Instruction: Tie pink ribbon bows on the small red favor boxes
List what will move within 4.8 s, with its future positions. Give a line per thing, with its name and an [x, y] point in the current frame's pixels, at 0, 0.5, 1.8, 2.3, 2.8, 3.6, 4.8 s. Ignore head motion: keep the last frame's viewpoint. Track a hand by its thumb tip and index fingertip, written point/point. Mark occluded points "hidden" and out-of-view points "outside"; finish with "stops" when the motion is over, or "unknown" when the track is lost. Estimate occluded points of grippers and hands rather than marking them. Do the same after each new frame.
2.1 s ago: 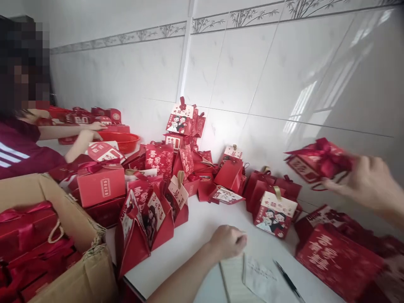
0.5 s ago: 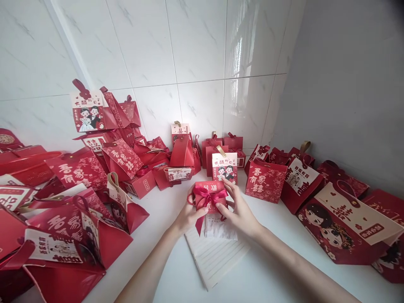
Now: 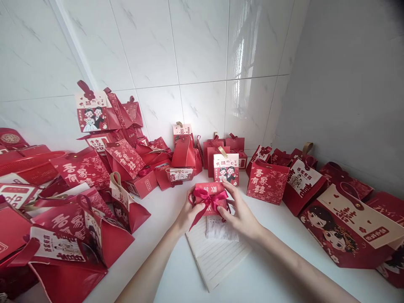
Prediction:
left hand: [205, 202]/[202, 190] [205, 206]/[200, 186] [198, 195]/[194, 203] stops
right hand: [220, 206]/[221, 184] [220, 208]/[220, 185] [224, 194]/[229, 201] [227, 192]/[233, 200] stops

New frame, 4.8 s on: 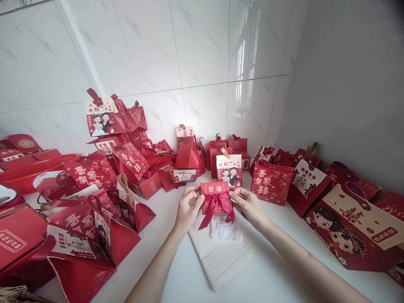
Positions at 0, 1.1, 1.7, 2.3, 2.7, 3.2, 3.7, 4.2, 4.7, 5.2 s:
left hand: [202, 195]/[197, 206] [201, 195]/[199, 206] [214, 203]/[200, 186] [215, 203]/[202, 188] stops
right hand: [229, 192]/[235, 201] [230, 190]/[235, 200] [232, 192]/[234, 194] [201, 234]/[207, 243] [206, 244]/[210, 245] [208, 247]/[209, 246] [209, 255]/[210, 253] [225, 211]/[245, 220] [231, 221]/[241, 228] [240, 228]/[250, 233]

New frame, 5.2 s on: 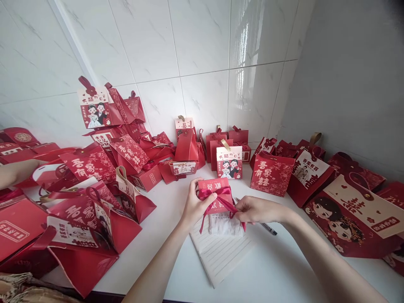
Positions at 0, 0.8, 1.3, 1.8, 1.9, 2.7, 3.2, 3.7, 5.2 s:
left hand: [215, 193]/[203, 181] [204, 186]/[200, 189] [202, 186]/[198, 197] [201, 187]/[197, 199] [200, 187]/[197, 199] [201, 187]/[197, 199] [202, 185]/[197, 197] [216, 190]/[204, 176] [217, 191]/[205, 180]
right hand: [239, 218]/[249, 222] [223, 190]/[233, 198] [227, 187]/[235, 199] [228, 185]/[237, 197] [229, 185]/[238, 196] [234, 184]/[237, 187] [218, 209]/[210, 212] [217, 213]/[210, 217] [229, 207]/[246, 212]

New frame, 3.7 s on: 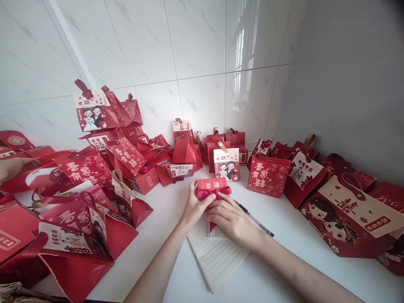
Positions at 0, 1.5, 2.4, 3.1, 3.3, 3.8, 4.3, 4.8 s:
left hand: [213, 193]/[201, 178] [213, 193]/[202, 183] [211, 193]/[195, 178] [200, 189]/[199, 198] [199, 190]/[199, 201] [196, 190]/[200, 197] [198, 192]/[200, 200] [201, 192]/[201, 202]
right hand: [213, 216]/[206, 220] [226, 209]/[242, 214] [221, 188]/[224, 194] [222, 188]/[225, 195] [225, 186]/[226, 196] [225, 185]/[228, 195] [229, 183]/[231, 193] [213, 204]/[221, 176]

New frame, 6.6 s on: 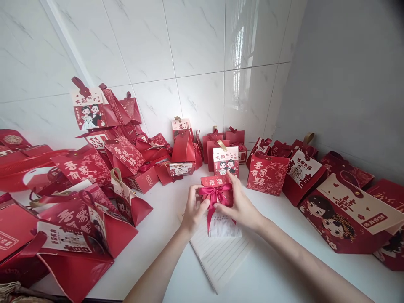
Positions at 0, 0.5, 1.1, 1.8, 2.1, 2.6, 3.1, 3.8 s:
small red favor box with pink bow: [217, 192] [212, 191] [210, 196] [224, 188] [226, 189] [226, 190] [218, 190] [234, 180]
left hand: [208, 198]/[205, 191] [203, 194]/[201, 196] [217, 224]/[219, 221] [190, 196]/[193, 180] [202, 205]/[197, 180] [199, 208]/[196, 183] [172, 192]/[182, 172] [278, 292]/[280, 254]
right hand: [215, 204]/[225, 171] [216, 206]/[225, 172] [214, 216]/[235, 182] [235, 176]/[221, 186] [232, 182]/[216, 189] [228, 190]/[228, 196] [224, 193]/[230, 176] [252, 177]/[235, 177]

